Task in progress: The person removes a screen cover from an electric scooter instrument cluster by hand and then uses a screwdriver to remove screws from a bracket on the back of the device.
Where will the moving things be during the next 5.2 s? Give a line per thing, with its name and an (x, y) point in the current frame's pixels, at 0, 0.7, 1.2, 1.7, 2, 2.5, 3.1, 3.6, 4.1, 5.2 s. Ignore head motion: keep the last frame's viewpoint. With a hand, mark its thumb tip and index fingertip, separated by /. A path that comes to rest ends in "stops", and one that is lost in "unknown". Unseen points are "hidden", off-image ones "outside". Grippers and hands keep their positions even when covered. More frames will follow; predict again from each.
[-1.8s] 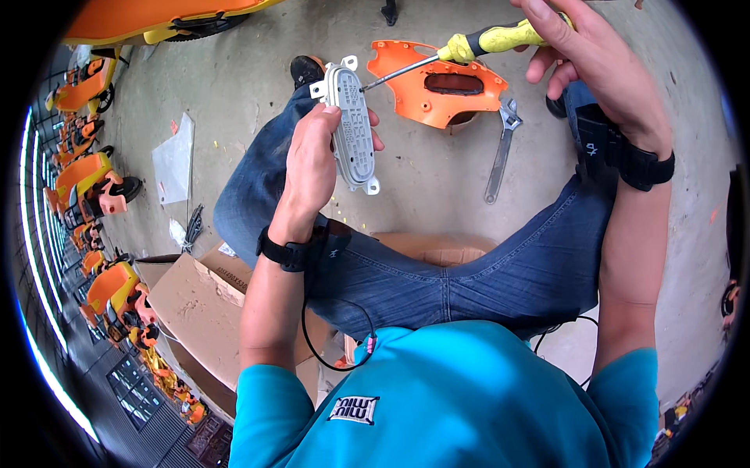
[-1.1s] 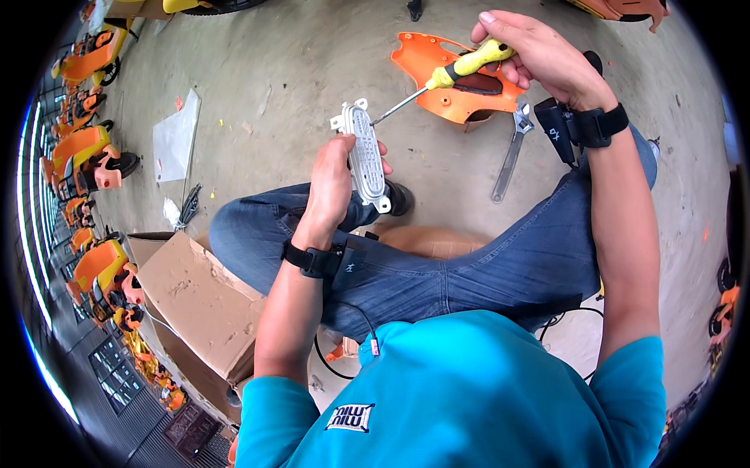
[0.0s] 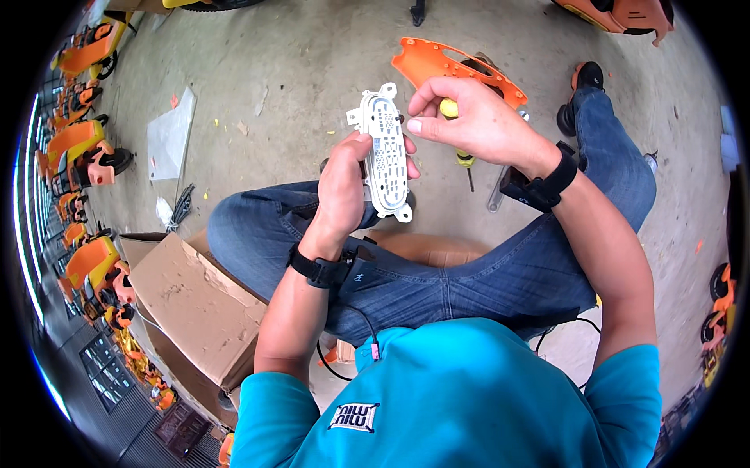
white instrument cluster: (386, 153) (388, 151) (367, 133) (366, 126) (368, 122) (355, 116) (350, 114) (374, 110) (385, 106) (423, 90)
yellow-handled screwdriver: (462, 150) (470, 147) (533, 116) (540, 143) (538, 133) (534, 118) (565, 156) (517, 174) (524, 173) (574, 53)
dark oval screen cover: (477, 92) (477, 92) (477, 92) (477, 92) (477, 92) (457, 88) (554, 112) (520, 138) (521, 137) (556, 99)
left hand: (362, 137)/(403, 127) (370, 133)/(406, 130) (336, 116)/(384, 94) (326, 111)/(384, 80) (319, 108)/(387, 73) (308, 103)/(372, 72) (300, 100)/(371, 59) (332, 92)/(391, 65) (347, 86)/(405, 61) (401, 65)/(443, 61)
right hand: (415, 126)/(416, 117) (422, 110)/(427, 113) (507, 65)/(505, 66) (513, 107)/(516, 111) (505, 103)/(506, 103) (473, 90)/(472, 89) (563, 110)/(563, 113) (527, 141)/(525, 145) (537, 147)/(536, 144) (634, 63)/(618, 52)

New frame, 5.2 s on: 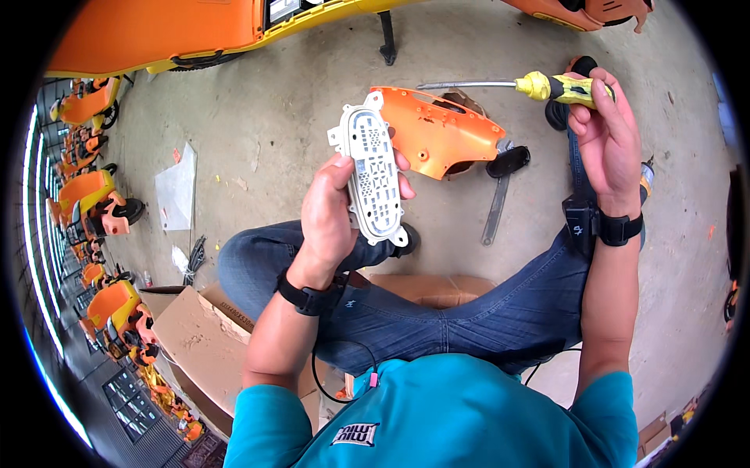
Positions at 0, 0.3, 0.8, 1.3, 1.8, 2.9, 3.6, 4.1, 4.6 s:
yellow-handled screwdriver: (537, 87) (509, 104) (494, 116) (492, 120) (493, 121) (499, 138) (492, 137) (486, 134) (493, 144)
left hand: (344, 158)/(393, 133) (356, 156)/(398, 134) (359, 161)/(397, 138) (359, 162)/(394, 143) (360, 161)/(389, 136) (365, 171)/(382, 159) (363, 170)/(378, 158) (358, 166)/(378, 154) (366, 171)/(383, 163)
right hand: (608, 83)/(588, 72) (589, 94)/(570, 80) (576, 101)/(559, 87) (577, 109)/(565, 92) (577, 112)/(566, 93) (564, 141)/(563, 121) (553, 134)/(547, 128) (545, 147)/(548, 130) (546, 148)/(544, 138)

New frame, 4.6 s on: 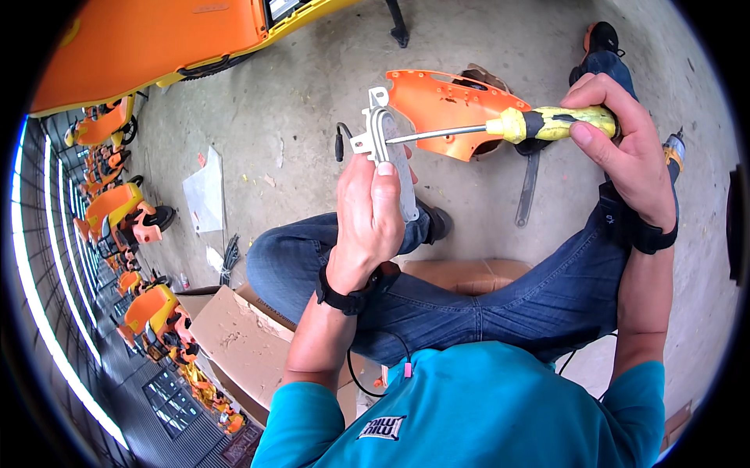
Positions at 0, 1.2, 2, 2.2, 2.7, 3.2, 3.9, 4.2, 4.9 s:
yellow-handled screwdriver: (514, 125) (514, 117) (513, 128) (513, 123) (513, 124) (510, 121) (504, 113) stops
right hand: (573, 127)/(569, 115) (579, 112)/(571, 100) (576, 102)/(571, 133) (576, 115)/(571, 107) (574, 114)/(572, 110) (587, 91)/(571, 114) (577, 100)/(566, 87) (574, 96)/(557, 93) (580, 89)/(561, 88)

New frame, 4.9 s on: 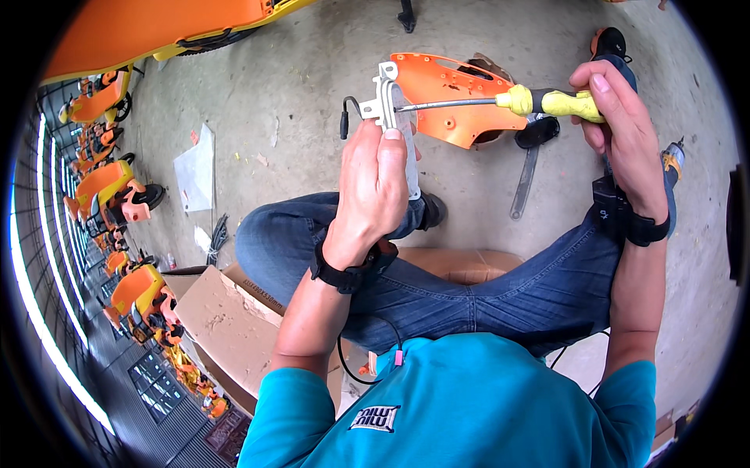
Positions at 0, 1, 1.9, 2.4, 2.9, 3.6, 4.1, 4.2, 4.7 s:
white instrument cluster: (401, 129) (396, 118) (403, 118) (411, 142) (451, 160) (443, 158) (430, 145) (427, 146) (418, 141)
yellow-handled screwdriver: (518, 101) (516, 101) (526, 92) (553, 84) (516, 150) (562, 96) (597, 167) (603, 184) (622, 274)
left hand: (386, 133)/(405, 132) (389, 132)/(406, 132) (394, 129)/(412, 131) (390, 127)/(431, 128) (440, 147)/(461, 156) (429, 140)/(450, 158) (415, 126)/(446, 148) (410, 127)/(441, 149) (373, 102)/(434, 90)
right hand: (592, 83)/(573, 82) (583, 83)/(569, 79) (599, 88)/(584, 56) (625, 74)/(607, 60) (483, 146)/(483, 134) (539, 102)/(539, 102) (546, 128)/(550, 123) (551, 124)/(553, 119) (604, 274)/(605, 263)

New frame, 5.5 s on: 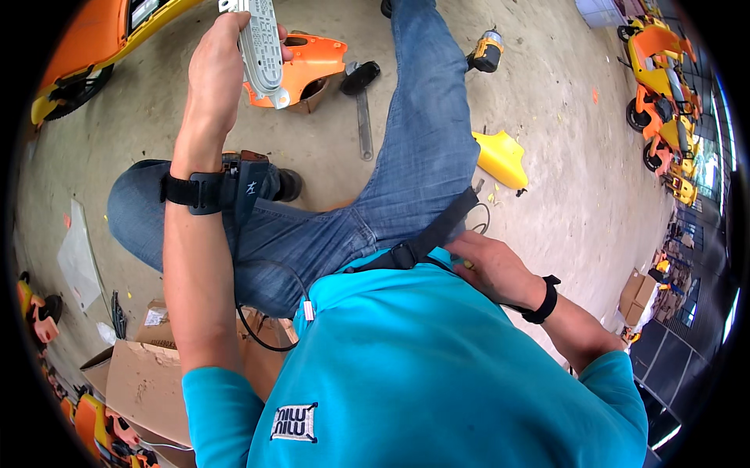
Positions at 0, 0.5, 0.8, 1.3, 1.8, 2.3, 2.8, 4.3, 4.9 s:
white instrument cluster: (262, 42) (266, 35) (269, 36) (270, 40) (268, 49) (235, 58) (225, 56) (228, 56) (230, 54)
yellow-handled screwdriver: (468, 266) (474, 266) (472, 252) (482, 241) (527, 173) outside (421, 10) (364, 38) (369, 44)
left hand: (238, 19)/(276, 21) (245, 15)/(282, 20) (246, 16)/(282, 21) (245, 16)/(288, 24) (241, 28)/(288, 26) (202, 46)/(257, 15) (188, 49)/(246, 11) (195, 50)/(240, 21) (203, 53)/(240, 23)
right hand: (456, 274)/(446, 253) (466, 287)/(461, 267) (463, 270)/(457, 254) (460, 253)/(464, 252) (512, 182)/(514, 167) outside (567, 0)/outside (478, 11)/outside (468, 13)/(471, 1)

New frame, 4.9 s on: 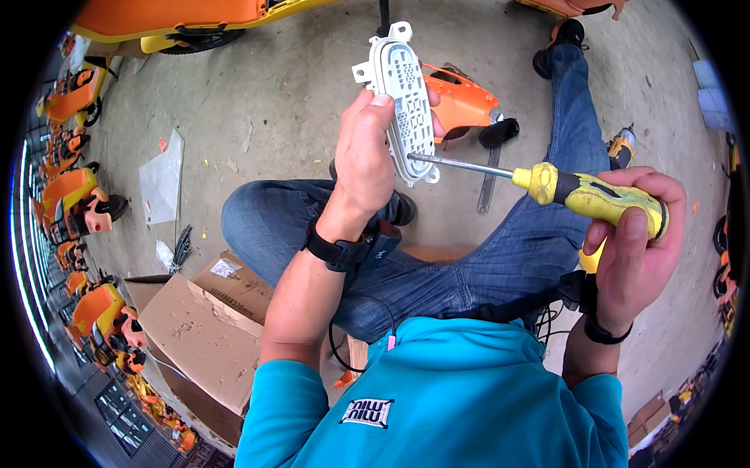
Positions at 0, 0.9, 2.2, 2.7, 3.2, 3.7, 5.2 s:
white instrument cluster: (405, 108) (425, 116) (429, 125) (427, 124) (444, 101) (453, 93) (427, 129)
yellow-handled screwdriver: (546, 184) (544, 192) (544, 202) (541, 200) (546, 203) (566, 200) (543, 193)
left hand: (379, 98)/(419, 72) (409, 105)/(439, 112) (420, 107)/(446, 121) (410, 106)/(444, 118) (433, 118)/(454, 130) (457, 122)/(453, 134) (409, 107)/(446, 118)
right hand: (634, 212)/(640, 177) (593, 237)/(619, 193) (583, 239)/(596, 197) (588, 233)/(598, 212) (591, 231)/(604, 212) (605, 222)/(606, 215) (619, 200)/(605, 197)

